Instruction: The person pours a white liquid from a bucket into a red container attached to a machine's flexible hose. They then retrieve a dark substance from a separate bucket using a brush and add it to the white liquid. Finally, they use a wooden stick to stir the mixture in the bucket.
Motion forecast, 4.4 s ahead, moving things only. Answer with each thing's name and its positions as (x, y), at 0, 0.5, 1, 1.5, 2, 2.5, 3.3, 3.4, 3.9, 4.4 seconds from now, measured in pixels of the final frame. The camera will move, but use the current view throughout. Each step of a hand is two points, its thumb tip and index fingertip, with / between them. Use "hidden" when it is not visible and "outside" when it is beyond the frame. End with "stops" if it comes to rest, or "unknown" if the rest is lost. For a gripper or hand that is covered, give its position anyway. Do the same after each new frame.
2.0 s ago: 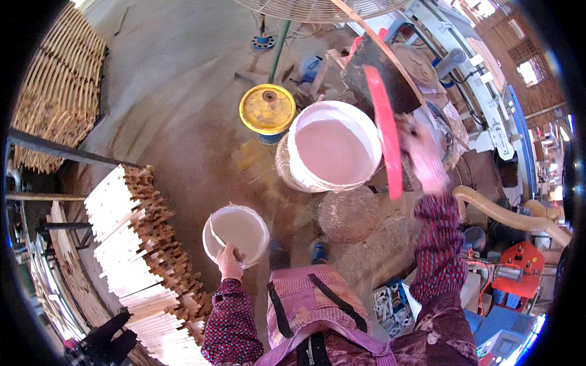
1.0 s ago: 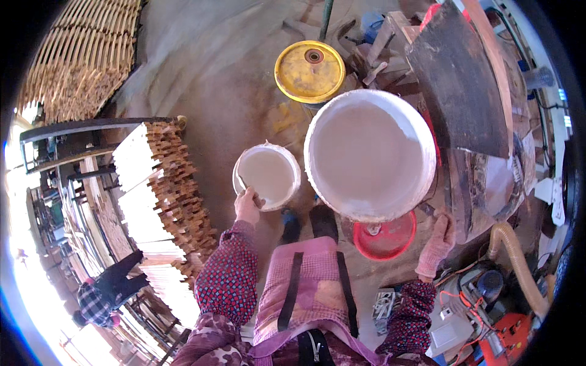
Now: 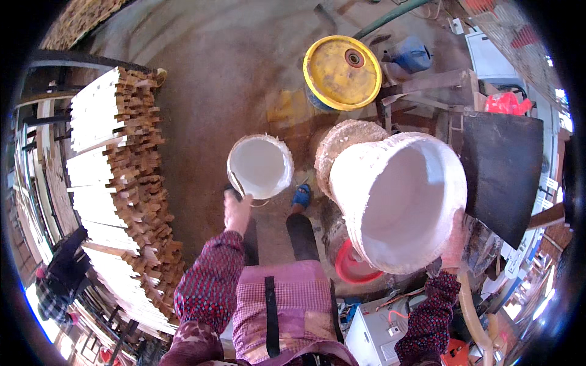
large white bucket: (399, 201) (371, 192) (343, 188) (353, 199) (351, 212) (313, 202) (277, 197) (274, 197) (279, 194) (262, 197)
left hand: (253, 197)/(241, 194) (351, 259)/(334, 235) (314, 244)/(309, 228) (333, 250)/(317, 236) (332, 253)/(329, 235) (298, 237)/(304, 227) (281, 228)/(288, 226) (277, 228)/(287, 226) (276, 232)/(290, 230) (261, 239)/(273, 240)
right hand: (462, 212)/(454, 210) (436, 211)/(436, 205) (421, 197)/(425, 180) (428, 222)/(420, 204) (415, 237)/(415, 219) (348, 222)/(375, 207) (289, 203)/(326, 192) (278, 204)/(317, 191) (278, 197)/(319, 182) (279, 192)/(320, 182)

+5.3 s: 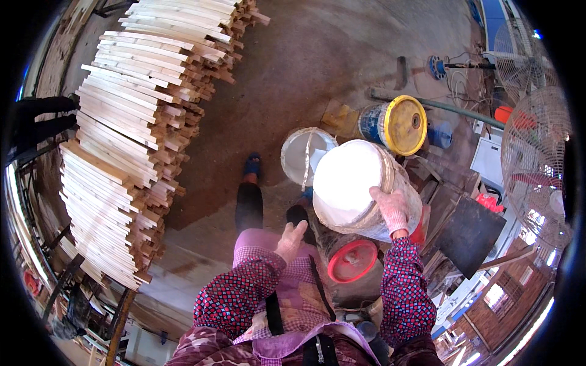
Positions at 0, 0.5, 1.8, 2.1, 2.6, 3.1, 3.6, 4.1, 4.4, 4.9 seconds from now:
large white bucket: (364, 189) (365, 189) (366, 196) (369, 199) (370, 201) (373, 202) (375, 203) (374, 198) (373, 194) (377, 192)
left hand: (304, 223)/(295, 224) (301, 223)/(294, 223) (288, 227)/(281, 228) (289, 229)/(283, 228) (291, 230)/(283, 227) (304, 235)/(294, 230) (304, 237)/(294, 231) (298, 236)/(290, 230) stops
right hand: (373, 192)/(392, 196) (370, 189)/(391, 194) (396, 207)/(405, 199) (403, 215)/(410, 209) (406, 217)/(410, 216) (405, 218)/(415, 215) (401, 218)/(414, 213) (389, 208)/(404, 208) (382, 200)/(398, 203) (377, 189)/(394, 192)

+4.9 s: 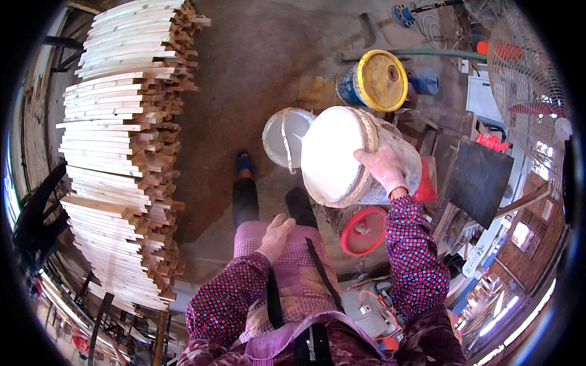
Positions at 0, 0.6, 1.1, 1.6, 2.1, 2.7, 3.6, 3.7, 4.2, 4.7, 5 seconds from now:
large white bucket: (360, 157) (357, 156) (364, 167) (377, 174) (411, 183) (420, 189) (423, 195) (427, 194) (414, 185) (397, 178) (382, 169)
white-bristled brush with wooden handle: hidden hidden hidden hidden hidden (475, 237) (467, 245) (470, 248) (456, 187) (442, 152) (422, 131)
left hand: (292, 221)/(285, 216) (285, 220)/(279, 215) (293, 222)/(285, 215) (339, 231)/(330, 203) (406, 190)/(410, 163) (412, 189)/(410, 156) (417, 192)/(418, 173) (418, 196)/(419, 180) (425, 205)/(423, 187) (432, 190)/(433, 179) (426, 178)/(429, 171)
right hand: (358, 155)/(380, 153) (343, 151)/(369, 147) (370, 172)/(389, 168) (389, 184)/(401, 181) (383, 177)/(382, 172) (462, 242)/(464, 239) (458, 255)/(455, 253) (462, 257)/(457, 254) (450, 207)/(442, 199) (433, 205)/(428, 175) (410, 210)/(415, 187)

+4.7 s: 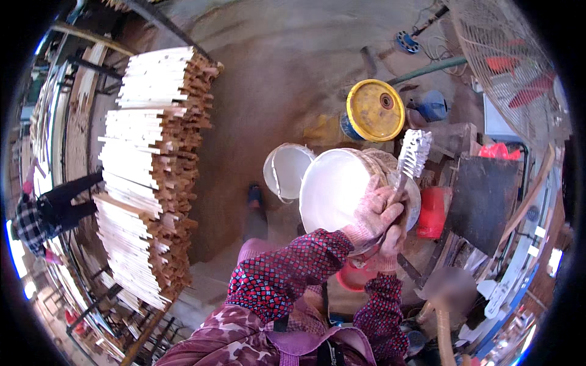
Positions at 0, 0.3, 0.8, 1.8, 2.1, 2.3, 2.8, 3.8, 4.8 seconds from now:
large white bucket: (355, 197) (341, 189) (333, 186) (339, 192) (338, 192) (333, 191) (330, 183) (398, 191) (405, 218)
white-bristled brush with wooden handle: (410, 165) (382, 146) (389, 142) (295, 215) (296, 190) (298, 181) (297, 182) (289, 181) (358, 192)
left hand: (398, 208)/(403, 197) (387, 195)/(395, 189) (396, 189)/(398, 176) (296, 227)/(299, 228) (295, 209)/(299, 208) (293, 200)/(298, 195) (288, 206)/(289, 191) (277, 220)/(281, 202) (334, 220)/(336, 209)
right hand: (397, 224)/(401, 195) (377, 233)/(392, 210) (367, 222)/(398, 205) (385, 226)/(416, 205) (392, 226)/(411, 202) (388, 223)/(406, 200) (393, 203)/(409, 177) (450, 209)/(445, 195) (420, 257)/(417, 246)

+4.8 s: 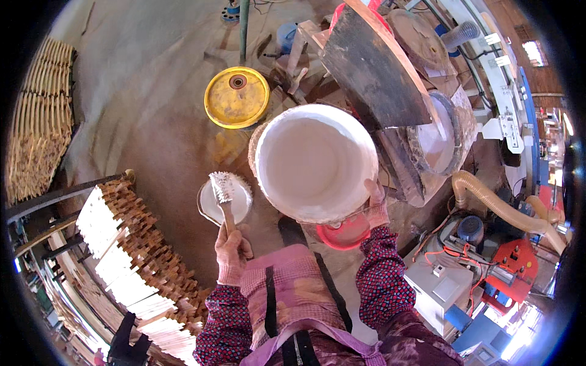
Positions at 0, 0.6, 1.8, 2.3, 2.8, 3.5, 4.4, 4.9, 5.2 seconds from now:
large white bucket: (316, 164) (294, 161) (292, 154) stops
small white pail with wire handle: (225, 199) (225, 199) (225, 199) (225, 199) (225, 199) (226, 200) (292, 244) stops
red bucket lid: (343, 232) (343, 232) (367, 247) (315, 155) (303, 155) stops
white-bristled brush with wooden handle: (223, 199) (206, 216) (198, 219) (208, 222) (231, 223) (272, 238) (399, 248) (467, 172) (455, 157)
left hand: (236, 230)/(235, 218) (223, 246)/(212, 233) (207, 247)/(206, 235) (212, 244)/(217, 237) (239, 243)/(239, 233) (225, 213)/(225, 215) (288, 259)/(286, 259) (263, 279)/(261, 276) (274, 299)/(270, 298)
right hand: (367, 181)/(362, 172) (346, 135)/(342, 131) (350, 259)/(359, 248) (310, 179)/(310, 158) (250, 245)/(250, 241) (280, 255)/(276, 257) (398, 265)/(393, 265) (461, 183)/(456, 184) (458, 165)/(453, 169)

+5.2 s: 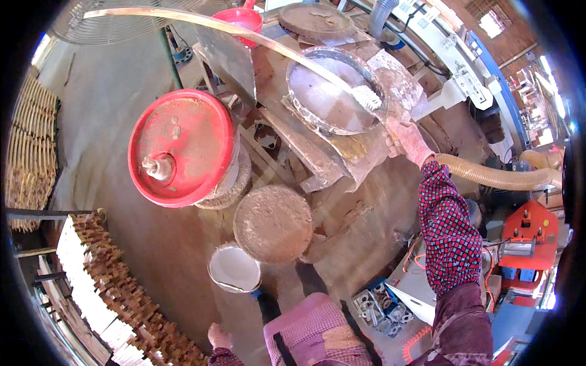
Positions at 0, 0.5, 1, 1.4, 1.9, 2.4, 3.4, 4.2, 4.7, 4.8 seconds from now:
crusty brown bucket lid: (273, 224) (273, 224) (273, 224) (270, 226) (243, 231) (213, 287) (207, 319) (208, 321) (201, 337) (201, 340)
dark ladle with wooden handle: hidden hidden hidden hidden hidden (276, 221) (281, 222) (272, 230) (254, 255) (247, 264)
left hand: (228, 331)/(223, 329) (282, 289)/(280, 284) (283, 273)/(277, 271) (280, 258)/(279, 261) (227, 268)/(233, 260) (234, 320)/(242, 321) (233, 354)/(239, 356) (234, 354)/(241, 354) (229, 361)/(235, 359) (228, 364)/(235, 362)
right hand: (391, 120)/(389, 129) (400, 112)/(398, 119) (314, 266)/(320, 250) (302, 261)/(310, 257) (305, 243)/(309, 246) (285, 224)/(287, 230) (283, 226)/(284, 230) (296, 230)/(295, 232) (282, 258)/(281, 262) (270, 268)/(271, 273)

